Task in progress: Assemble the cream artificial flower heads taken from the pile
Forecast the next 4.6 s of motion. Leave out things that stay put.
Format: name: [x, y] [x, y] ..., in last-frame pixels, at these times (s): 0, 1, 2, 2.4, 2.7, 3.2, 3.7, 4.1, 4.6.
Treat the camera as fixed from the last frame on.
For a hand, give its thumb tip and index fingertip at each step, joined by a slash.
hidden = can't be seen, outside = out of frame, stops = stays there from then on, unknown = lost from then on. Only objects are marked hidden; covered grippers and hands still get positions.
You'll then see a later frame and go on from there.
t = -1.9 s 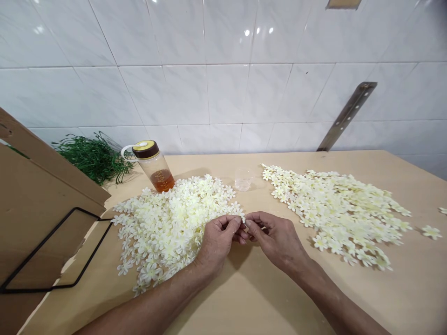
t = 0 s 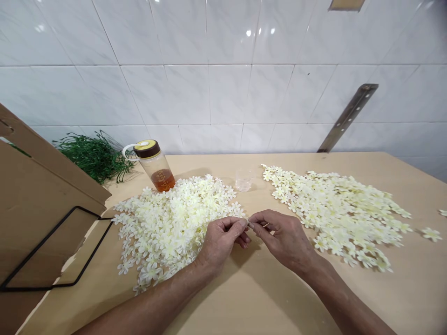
right hand: [256, 224]/[250, 225] [256, 225]/[250, 225] [255, 225]/[250, 227] [257, 226]/[251, 228] [256, 224]/[250, 227] [257, 225]/[253, 231] [257, 222]/[253, 226] [253, 224]/[252, 232] [255, 226]/[252, 237]

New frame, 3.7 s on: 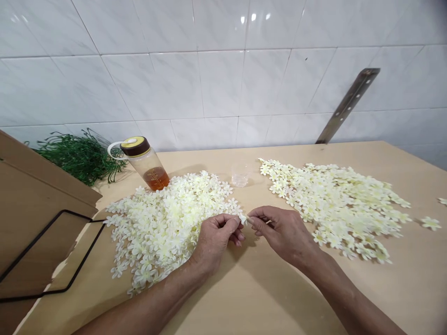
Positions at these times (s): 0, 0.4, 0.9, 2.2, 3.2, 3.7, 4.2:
right hand: [254, 219]/[250, 223] [249, 221]/[248, 230] [251, 223]/[249, 234] [245, 215]/[242, 224] [244, 215]/[242, 225] [245, 217]/[245, 226] [248, 216]/[248, 224]

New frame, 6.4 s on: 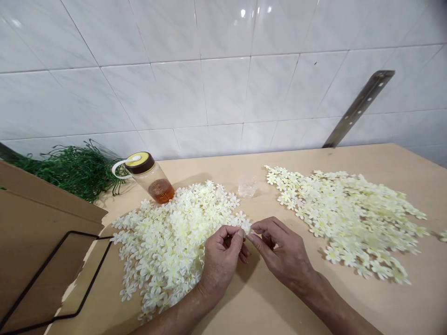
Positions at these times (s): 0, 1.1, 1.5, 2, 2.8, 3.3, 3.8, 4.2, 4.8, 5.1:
right hand: [256, 236]/[254, 235] [270, 217]/[270, 219] [258, 235]/[256, 238] [256, 235]/[251, 237] [254, 236]/[248, 237] [253, 235]/[249, 239] [252, 238]/[247, 237] [254, 236]/[248, 236] [257, 235]/[252, 237] [256, 236]/[253, 241]

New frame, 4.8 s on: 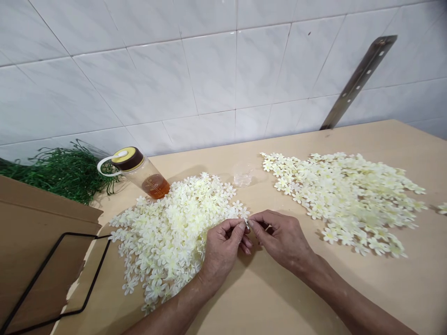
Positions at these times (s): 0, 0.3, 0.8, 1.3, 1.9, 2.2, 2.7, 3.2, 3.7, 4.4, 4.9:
small cream artificial flower head: [247, 222] [246, 223] [247, 225] [247, 219] [249, 218] [248, 219] [249, 223] [252, 228] [256, 220] stops
right hand: [253, 223]/[248, 225] [251, 223]/[249, 229] [254, 225]/[250, 229] [255, 224]/[250, 226] [254, 220]/[250, 221] [254, 219]/[251, 228] [251, 227]/[248, 221] [254, 232]/[251, 241] [260, 216]/[261, 223] [258, 222]/[257, 220] [261, 215]/[265, 230]

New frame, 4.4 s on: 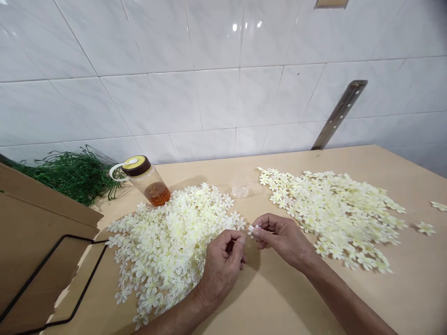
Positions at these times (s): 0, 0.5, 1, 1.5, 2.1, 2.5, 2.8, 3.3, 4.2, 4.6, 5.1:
small cream artificial flower head: [251, 231] [254, 231] [253, 230] [253, 231] [247, 236] [249, 241] [253, 249] [254, 248] [250, 241] [255, 232] [267, 228]
left hand: [245, 239]/[247, 245] [245, 239]/[247, 245] [244, 240]/[247, 245] [244, 240]/[247, 245] [244, 240]/[246, 238] [245, 240]/[248, 248] [247, 245]/[251, 252] [247, 246]/[251, 254] [248, 246]/[252, 241] [247, 248]/[250, 242] [247, 249]/[252, 247]
right hand: [255, 231]/[253, 230] [257, 224]/[261, 240] [256, 229]/[259, 233] [255, 231]/[256, 233] [250, 238]/[250, 239] [257, 201]/[255, 199] [239, 195]/[242, 192] [236, 199]/[247, 204] [251, 245]/[247, 252] [261, 234]/[258, 239] [268, 228]/[263, 226]

